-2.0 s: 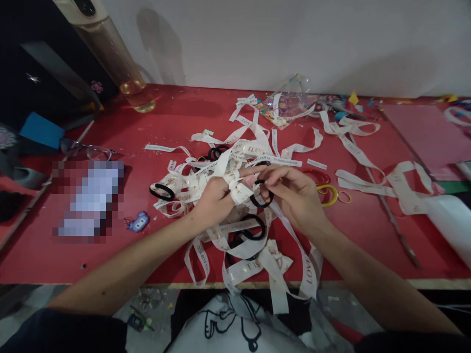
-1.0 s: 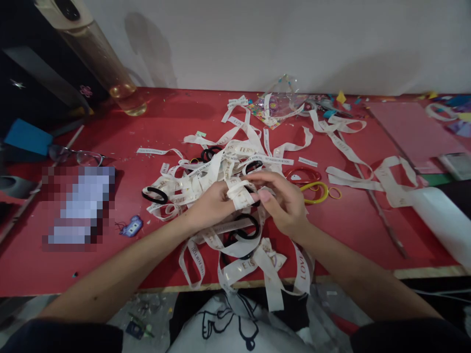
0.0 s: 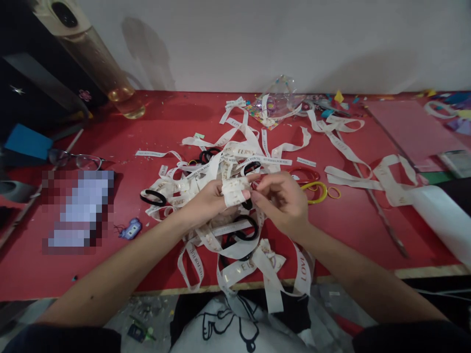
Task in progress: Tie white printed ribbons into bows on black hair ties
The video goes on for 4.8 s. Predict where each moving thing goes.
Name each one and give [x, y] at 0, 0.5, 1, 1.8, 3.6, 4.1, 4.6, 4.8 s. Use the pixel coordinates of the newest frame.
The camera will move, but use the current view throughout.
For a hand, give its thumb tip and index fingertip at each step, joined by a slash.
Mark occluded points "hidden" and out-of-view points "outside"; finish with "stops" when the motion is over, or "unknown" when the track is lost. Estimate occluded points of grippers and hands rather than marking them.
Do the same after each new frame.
white printed ribbon bow: [235, 191] [230, 184] [223, 178] [227, 182] [228, 186] [239, 195] [230, 184] [230, 187]
black hair tie: [248, 199] [246, 185] [242, 185] [241, 189] hidden [250, 185] [244, 171] [243, 172]
left hand: [256, 191]/[259, 191] [244, 172]/[255, 173] [230, 161]/[250, 165] [240, 173]/[252, 175] unknown
right hand: [251, 194]/[255, 189] [241, 197]/[236, 198] [239, 205]/[231, 211] [233, 196]/[229, 201] [243, 190]/[227, 192] [245, 193]/[251, 191] [253, 190]/[264, 197] [245, 196]/[250, 192]

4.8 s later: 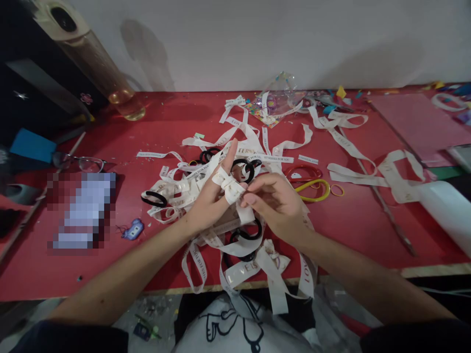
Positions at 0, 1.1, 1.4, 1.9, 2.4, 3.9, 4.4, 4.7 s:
white printed ribbon bow: [230, 186] [229, 189] [226, 188] [229, 193] [221, 184] [213, 175] [220, 176] [229, 186]
black hair tie: [243, 172] [247, 171] [243, 175] [246, 181] [240, 179] [234, 176] [238, 175] [249, 177]
left hand: [247, 186]/[241, 149] [243, 190]/[249, 150] [241, 187]/[248, 149] [248, 196]/[247, 147] [224, 174]/[238, 144] [206, 152]/[248, 147] [231, 168]/[238, 136] [244, 186]/[249, 146]
right hand: [245, 195]/[251, 192] [235, 191]/[236, 194] [235, 194]/[240, 183] [229, 207]/[233, 198] [232, 203]/[237, 201] [238, 199]/[226, 187] [239, 202]/[228, 192] [242, 190]/[243, 181]

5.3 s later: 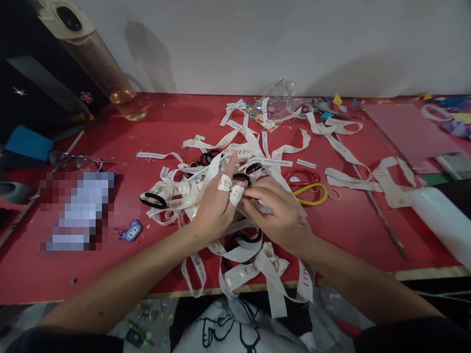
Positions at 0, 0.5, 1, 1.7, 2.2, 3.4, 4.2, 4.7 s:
white printed ribbon bow: [231, 189] [239, 188] [240, 191] [249, 184] [252, 189] [244, 181] [253, 184] [256, 186]
black hair tie: [241, 180] [248, 179] [248, 180] [255, 170] [254, 171] hidden hidden hidden
left hand: [242, 186]/[239, 150] [249, 190]/[245, 151] [248, 194]/[249, 152] [251, 196]/[259, 169] [250, 193]/[252, 181] [240, 183]/[240, 176] [251, 196]/[249, 180] [255, 201]/[249, 196]
right hand: [246, 197]/[239, 199] [252, 192]/[252, 196] [246, 198]/[251, 198] [254, 190]/[260, 191] [253, 192]/[262, 191] [249, 188]/[240, 185] [260, 182]/[252, 173] [260, 181]/[249, 179]

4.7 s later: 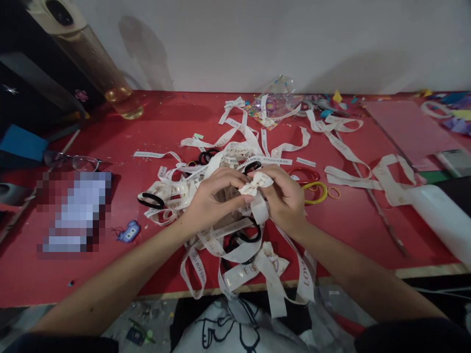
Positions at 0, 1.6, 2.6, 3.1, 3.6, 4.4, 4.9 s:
white printed ribbon bow: [255, 185] [251, 196] [238, 174] [244, 182] [247, 181] [253, 186] [255, 187]
left hand: [255, 201]/[248, 196] [250, 200]/[241, 212] [236, 170]/[226, 184] [245, 177]/[235, 189] [248, 181]/[241, 190] [247, 194]/[246, 202] [255, 200]/[248, 202]
right hand: [259, 181]/[248, 178] [256, 193]/[249, 187] unknown

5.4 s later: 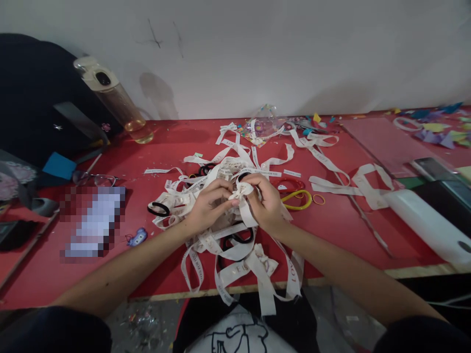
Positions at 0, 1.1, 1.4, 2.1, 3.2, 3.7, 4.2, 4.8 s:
white printed ribbon bow: [241, 194] [242, 194] [242, 193] [236, 184] [236, 201] [239, 199] [237, 202] [228, 189]
left hand: [240, 202]/[234, 204] [239, 200]/[239, 206] [242, 203]/[236, 200] [232, 191]/[234, 199] [234, 190]/[229, 203] [236, 192]/[235, 206] [235, 190]/[232, 205] [221, 179]/[219, 192]
right hand: [246, 186]/[241, 187] [246, 187]/[231, 176] [246, 183]/[242, 181] [237, 192]/[238, 172] [237, 193]/[237, 192] [245, 185]/[239, 192] [244, 186]/[237, 193] [237, 191]/[233, 185]

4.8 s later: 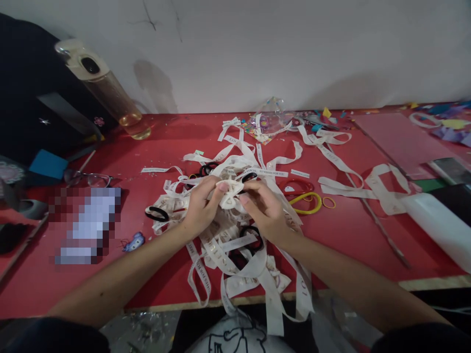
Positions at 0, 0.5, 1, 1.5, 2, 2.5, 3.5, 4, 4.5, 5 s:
white printed ribbon bow: [231, 193] [234, 189] [238, 199] [241, 196] [242, 191] [238, 193] [237, 185] [233, 191] [235, 190] [260, 155]
left hand: [224, 182]/[221, 196] [233, 193]/[226, 188] [236, 194]/[232, 196] [239, 198]/[233, 193] [237, 192]/[231, 182] [240, 196]/[232, 183] [232, 188]/[225, 175] [235, 190]/[233, 187] [232, 189]/[232, 186] [244, 212]/[248, 199]
right hand: [241, 195]/[237, 189] [235, 198]/[237, 188] [244, 189]/[244, 197] [249, 187]/[251, 195] [242, 191]/[247, 189] [240, 191]/[240, 189] [245, 185]/[244, 183] [240, 191]/[239, 186] [240, 194]/[243, 192] [265, 151]/[271, 160]

